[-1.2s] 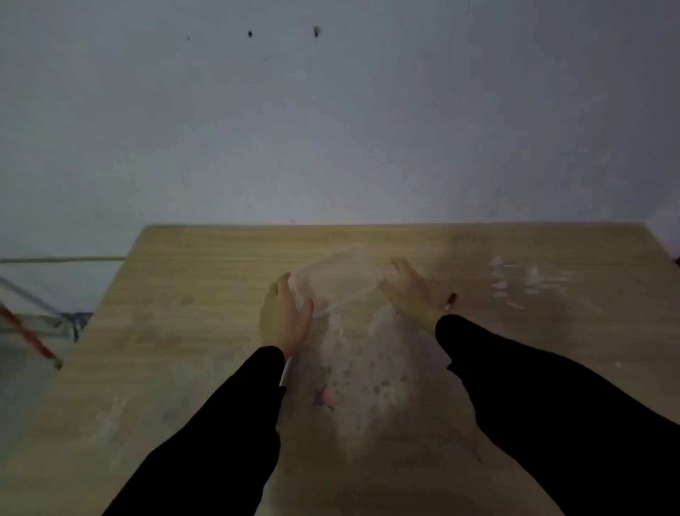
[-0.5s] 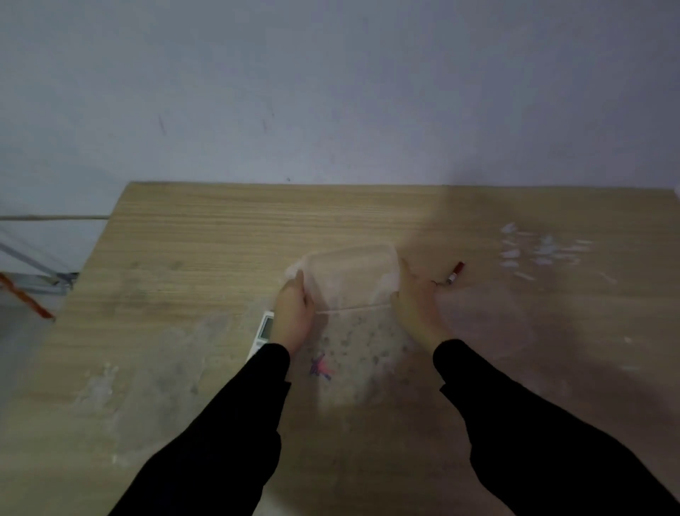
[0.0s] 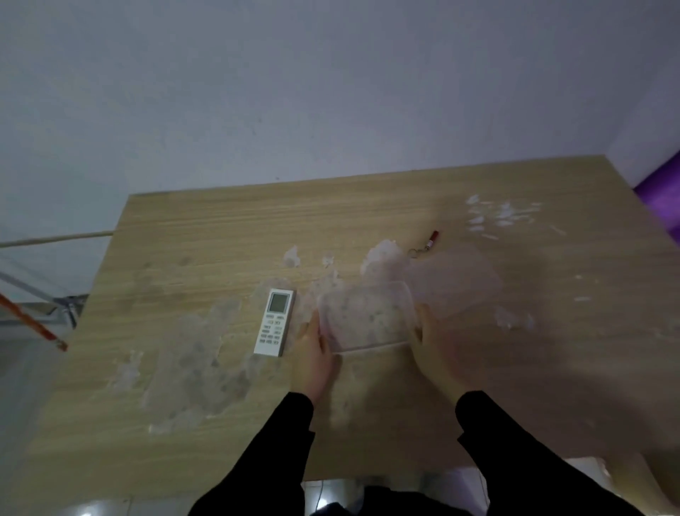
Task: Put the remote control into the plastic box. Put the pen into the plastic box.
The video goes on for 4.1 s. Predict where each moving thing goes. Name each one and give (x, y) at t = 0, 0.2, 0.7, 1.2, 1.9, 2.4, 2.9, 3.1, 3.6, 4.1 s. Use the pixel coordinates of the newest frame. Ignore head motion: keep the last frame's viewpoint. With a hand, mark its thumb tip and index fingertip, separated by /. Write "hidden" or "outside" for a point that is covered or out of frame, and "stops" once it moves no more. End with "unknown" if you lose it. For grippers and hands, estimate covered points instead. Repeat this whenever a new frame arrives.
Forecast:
clear plastic lid: (452, 282) (452, 282) (452, 282) (452, 282) (452, 282) (452, 282) (452, 282) (452, 282) (454, 266) (435, 234)
white remote control: (274, 322) (274, 322) (278, 318) (371, 333) (374, 345) stops
small red pen: (430, 241) (430, 241) (430, 241) (430, 241) (430, 241) (419, 232) (365, 299) (361, 314) (361, 325) (356, 325)
left hand: (325, 328)/(325, 307) (328, 331)/(325, 318) (283, 341)/(265, 327) (355, 346)/(365, 321) (383, 360)/(367, 334) (362, 330)/(361, 314) (358, 305)/(363, 291) (346, 320)/(351, 313) (345, 317)/(348, 317) (344, 297)/(342, 285)
right hand: (411, 326)/(412, 301) (412, 336)/(410, 333) (417, 334)/(415, 345) (418, 333)/(414, 350) (439, 273)/(437, 274) (420, 240)/(421, 241) (369, 302)/(366, 298) (383, 309)/(378, 308) (416, 285)/(415, 279) (445, 254)/(444, 259)

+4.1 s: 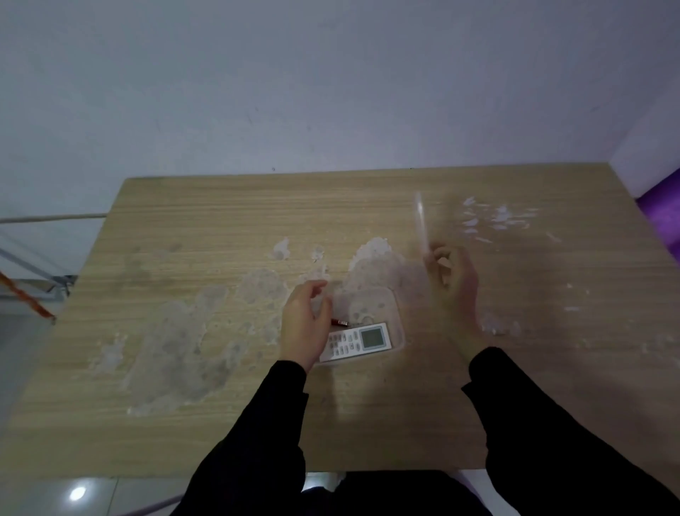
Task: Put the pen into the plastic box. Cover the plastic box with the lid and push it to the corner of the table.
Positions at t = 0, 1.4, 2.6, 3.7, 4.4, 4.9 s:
clear plastic box: (357, 325) (347, 328) (344, 325) (344, 325) (460, 259) (553, 197)
clear plastic lid: (424, 234) (346, 321) (346, 321) (345, 320) (443, 264) (525, 210)
white remote control: (356, 342) (356, 342) (356, 342) (356, 342) (453, 274) (546, 211)
small red pen: (340, 323) (340, 323) (340, 323) (340, 323) (455, 250) (553, 182)
left hand: (327, 292)/(326, 280) (308, 341)/(295, 319) (346, 324)/(332, 289) (351, 358)/(344, 336) (438, 306)/(448, 283) (531, 234)/(545, 203)
right hand: (430, 256)/(429, 260) (392, 327)/(391, 297) (344, 323)/(348, 293) (359, 324)/(360, 298) (481, 292)/(469, 283) (573, 226)/(567, 224)

